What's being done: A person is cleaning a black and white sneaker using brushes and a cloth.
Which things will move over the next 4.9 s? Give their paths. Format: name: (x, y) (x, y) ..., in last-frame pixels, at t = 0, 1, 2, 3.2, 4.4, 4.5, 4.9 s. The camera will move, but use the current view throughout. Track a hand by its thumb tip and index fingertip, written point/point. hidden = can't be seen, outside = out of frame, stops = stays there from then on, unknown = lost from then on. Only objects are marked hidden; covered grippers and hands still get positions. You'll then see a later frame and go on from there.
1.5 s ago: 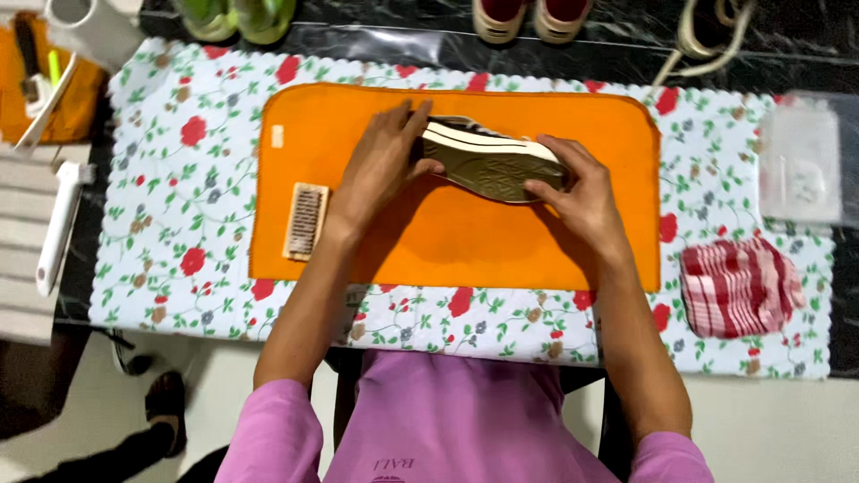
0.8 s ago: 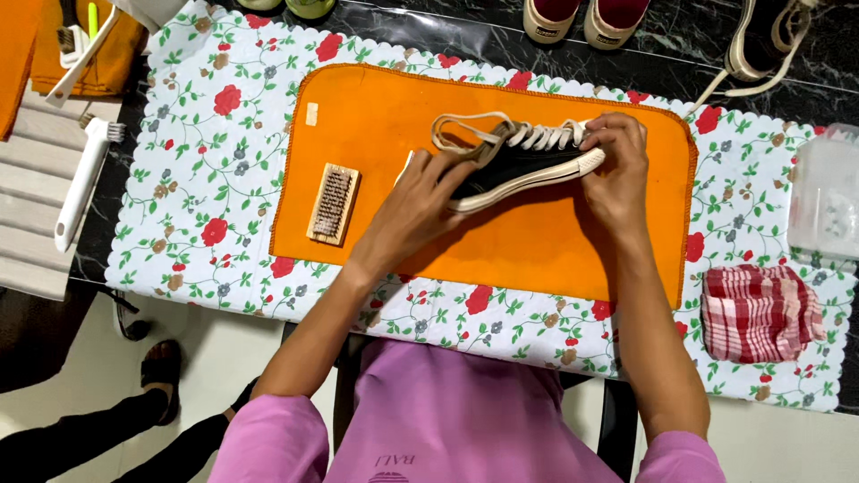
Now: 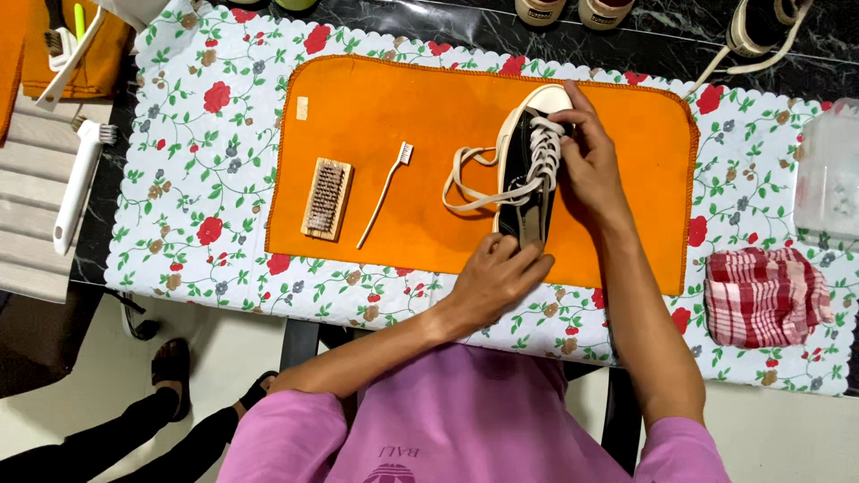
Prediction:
wooden scrub brush: (326, 199) (324, 198) (789, 139) outside (508, 98) (487, 119) (459, 125)
left hand: (533, 258)/(547, 254) (356, 219)/(299, 184) (720, 117)/(831, 120) (853, 185)/outside (513, 143)/(542, 124) (493, 158)/(518, 132) (461, 155)/(480, 134)
right hand: (565, 141)/(551, 123) (349, 212)/(328, 182) (819, 179)/(856, 144) outside (514, 190)/(543, 137) (497, 196)/(527, 143) (482, 226)/(491, 210)

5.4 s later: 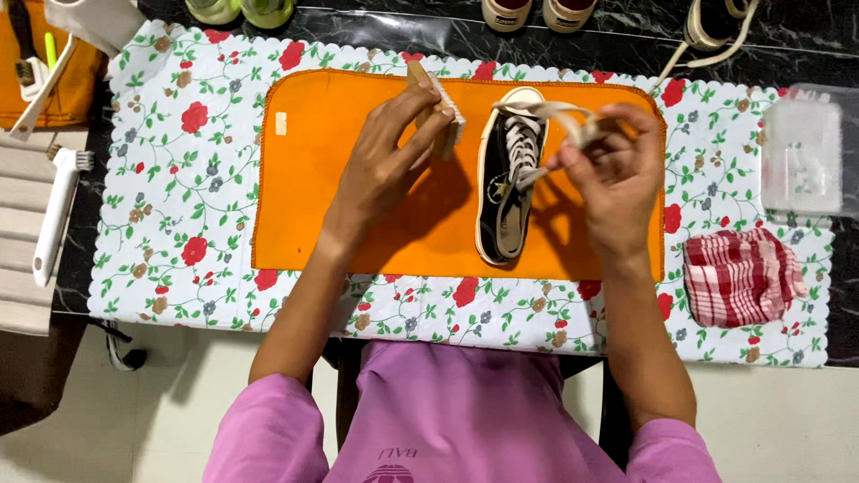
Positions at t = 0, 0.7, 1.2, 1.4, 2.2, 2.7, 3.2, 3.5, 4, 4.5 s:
wooden scrub brush: (435, 106) (449, 115) (454, 121) (458, 120) (486, 151) (491, 145) (490, 156) (487, 156) (483, 159) (479, 160)
left hand: (438, 135)/(448, 113) (448, 144)/(461, 122) (444, 146)/(467, 126) (451, 150)/(471, 126) (485, 187)/(514, 173) (508, 211)/(524, 180) (513, 208)/(512, 144) (512, 209)/(509, 146) (506, 214)/(504, 146) (499, 211)/(499, 150)
right hand: (555, 157)/(595, 117) (543, 174)/(537, 189) (643, 145)/(682, 133) (661, 117)/(679, 100) (517, 191)/(507, 162) (521, 171)/(520, 166) (519, 178)/(521, 159) (527, 184)/(524, 163) (534, 181)/(504, 138) (527, 191)/(507, 145)

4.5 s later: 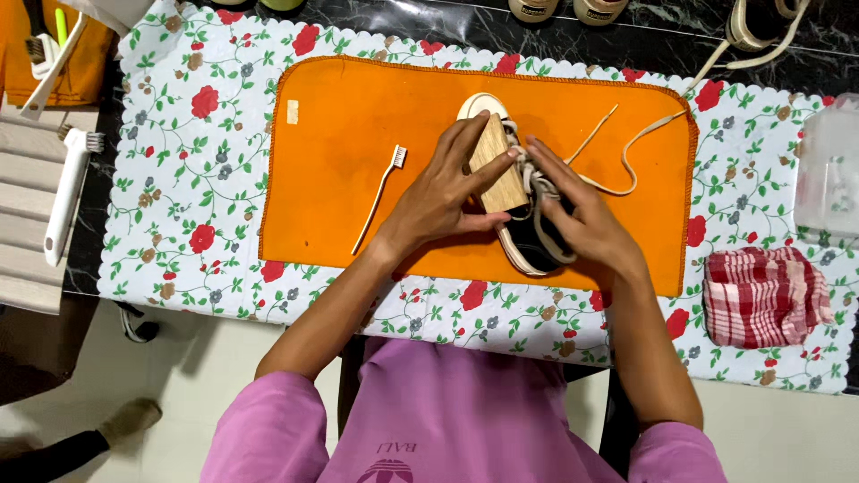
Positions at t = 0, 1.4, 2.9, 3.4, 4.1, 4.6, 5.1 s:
wooden scrub brush: (495, 164) (457, 133) (462, 126) (451, 110) (467, 158) (471, 168) (488, 199)
left hand: (513, 217)/(518, 155) (479, 182)/(475, 114) (481, 183)/(480, 116) (475, 164)/(470, 97) (484, 208)/(488, 142) (492, 221)/(493, 158) (510, 261)/(515, 194)
right hand: (544, 198)/(526, 150) (526, 198)/(515, 161) stops

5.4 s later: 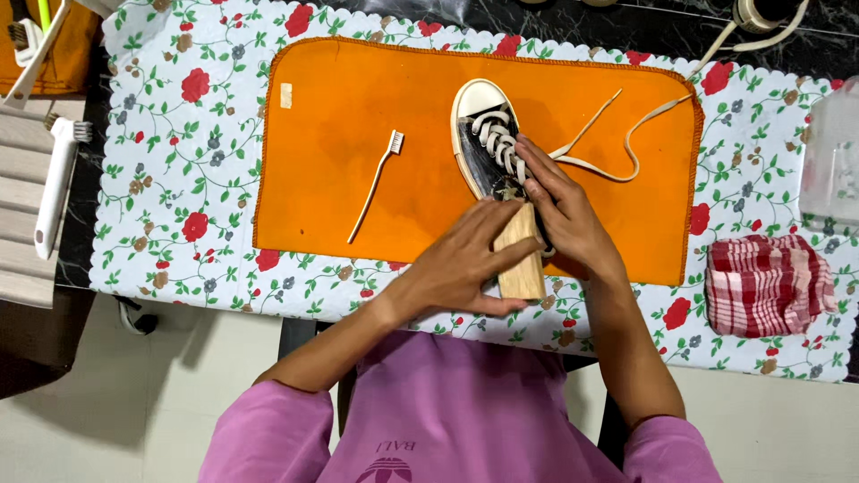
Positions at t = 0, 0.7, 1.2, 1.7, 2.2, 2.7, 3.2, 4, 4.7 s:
wooden scrub brush: (518, 251) (487, 179) (502, 195) (483, 187) (469, 178) (472, 184) (497, 202) (477, 152) (519, 234)
left hand: (526, 308)/(544, 236) (519, 233)/(509, 165) (522, 246)/(516, 175) (500, 242)/(500, 173) (484, 231)/(482, 164) (488, 236)/(486, 173) (518, 250)/(516, 195) (515, 209)/(490, 144) (538, 282)/(537, 216)
right hand: (526, 182)/(515, 145) (528, 181)/(514, 147) (529, 201)/(515, 151) (518, 198)/(513, 150) (514, 200)/(528, 181) (519, 179)/(518, 183) (526, 172)/(521, 178) (532, 170)/(526, 183) (532, 164)/(526, 177)

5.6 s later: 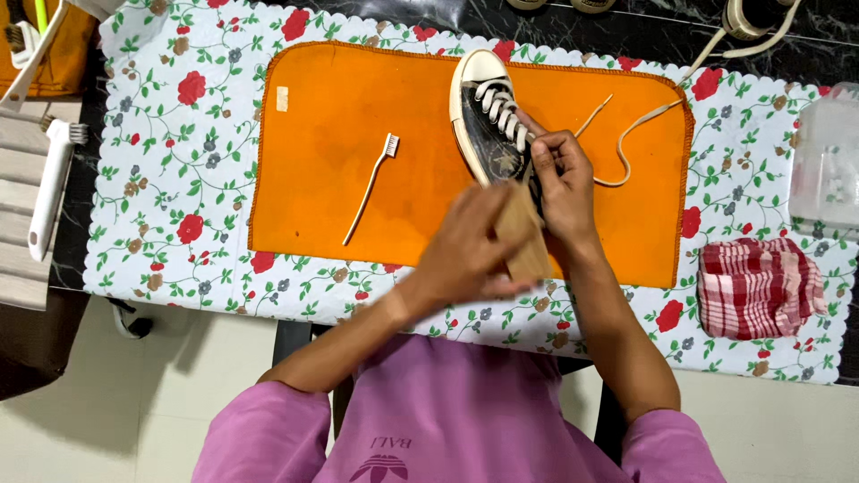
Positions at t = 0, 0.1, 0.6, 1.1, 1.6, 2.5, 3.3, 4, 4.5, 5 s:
wooden scrub brush: (519, 233) (531, 256) (531, 256) (522, 239) (512, 227) (478, 168) (526, 256) (492, 195) (499, 201) (505, 191)
left hand: (542, 281)/(539, 221) (547, 299)/(548, 247) (550, 294)/(549, 246) (544, 276)/(538, 230) (540, 264)/(533, 218) (505, 217)/(498, 166) (536, 281)/(546, 253) (517, 239)/(510, 194) (523, 247)/(523, 198) (524, 243)/(533, 186)

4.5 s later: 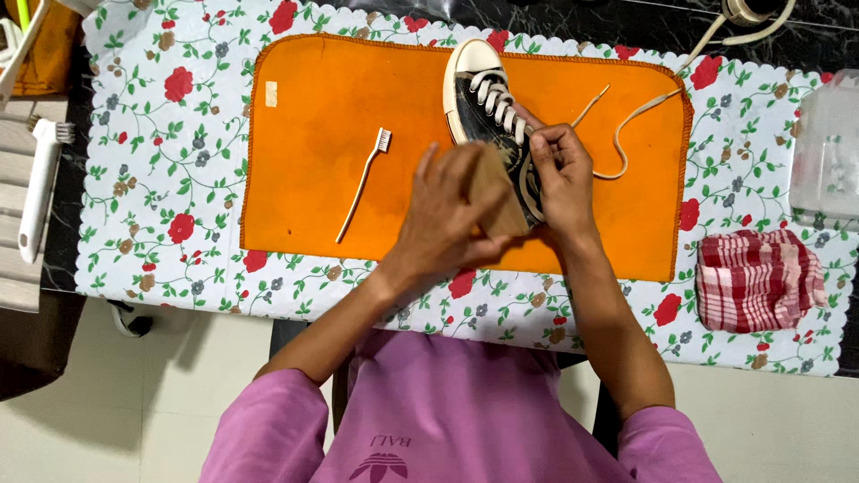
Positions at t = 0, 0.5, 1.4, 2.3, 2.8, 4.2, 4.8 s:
wooden scrub brush: (494, 193) (500, 183) (520, 250) (496, 168) (491, 169) (520, 243) (534, 259)
left hand: (519, 240)/(517, 190) (519, 236)/(528, 178) (530, 294)/(553, 234) (518, 227)/(525, 156) (512, 231)/(516, 161) (535, 288)/(544, 233) (540, 289)/(559, 260)

